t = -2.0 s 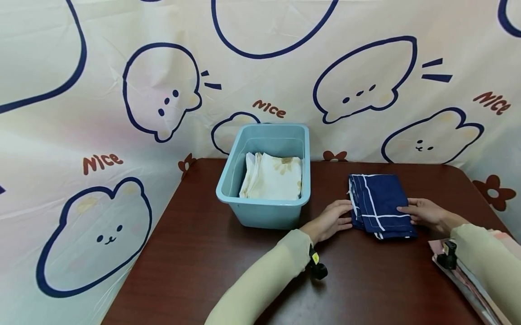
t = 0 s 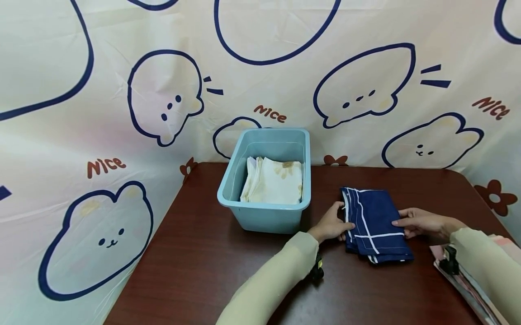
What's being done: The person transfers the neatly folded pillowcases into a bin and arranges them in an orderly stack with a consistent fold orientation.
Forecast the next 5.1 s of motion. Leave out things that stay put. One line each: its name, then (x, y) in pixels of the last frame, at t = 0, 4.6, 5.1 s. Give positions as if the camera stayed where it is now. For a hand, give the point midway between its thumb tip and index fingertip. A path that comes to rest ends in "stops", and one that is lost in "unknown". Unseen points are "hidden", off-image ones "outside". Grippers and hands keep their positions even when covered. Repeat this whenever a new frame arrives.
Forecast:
navy pillowcase with white lines: (375, 224) (384, 214) (381, 209)
left hand: (346, 215) (350, 202) (347, 197)
right hand: (385, 223) (398, 207) (395, 201)

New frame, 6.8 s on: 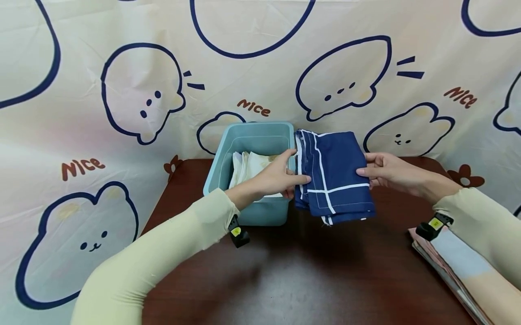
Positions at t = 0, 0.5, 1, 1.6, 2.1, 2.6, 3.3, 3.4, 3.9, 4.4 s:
navy pillowcase with white lines: (334, 176) (321, 173) (311, 167) (294, 163) (282, 159) (272, 154) (260, 155) (259, 155) (258, 159) (256, 160)
left hand: (298, 162) (288, 161) (279, 155) (263, 151) (255, 148) (246, 145) (237, 150) (237, 150) (235, 157) (233, 158)
right hand: (347, 166) (335, 163) (326, 158) (312, 154) (300, 152) (290, 147) (280, 147) (279, 148) (276, 154) (275, 154)

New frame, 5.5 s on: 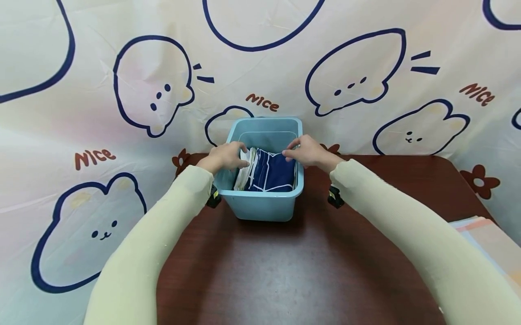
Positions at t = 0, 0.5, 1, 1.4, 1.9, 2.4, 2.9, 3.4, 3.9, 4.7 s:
left hand: (244, 158) (245, 154) (251, 153) (258, 156) (265, 162) (274, 171) (285, 179) (296, 183) (311, 191) (327, 216)
right hand: (280, 152) (282, 150) (290, 153) (294, 159) (303, 165) (319, 171) (334, 178) (357, 183) (379, 185) (408, 205)

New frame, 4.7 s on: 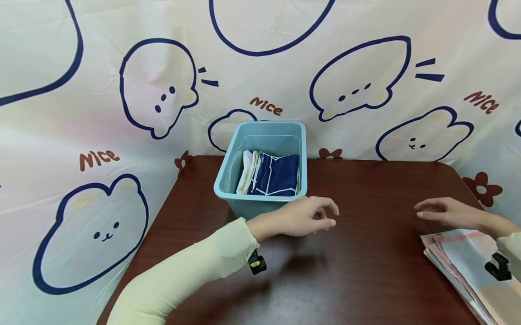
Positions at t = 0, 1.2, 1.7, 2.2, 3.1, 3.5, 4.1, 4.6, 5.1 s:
pink, peach and pale blue pillowcase: (492, 283) (492, 283) hidden hidden (485, 281) (486, 281) (468, 272) (452, 261) (437, 254)
left hand: (331, 221) (325, 233) (323, 233) stops

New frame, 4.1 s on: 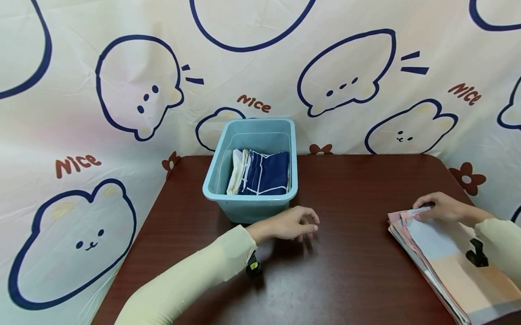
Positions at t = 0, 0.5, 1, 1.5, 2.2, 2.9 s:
pink, peach and pale blue pillowcase: (456, 262) (441, 252) (426, 246) (407, 236) (397, 231) (397, 231)
right hand: (408, 214) (393, 207) (384, 202) (372, 196) (363, 193) (373, 185)

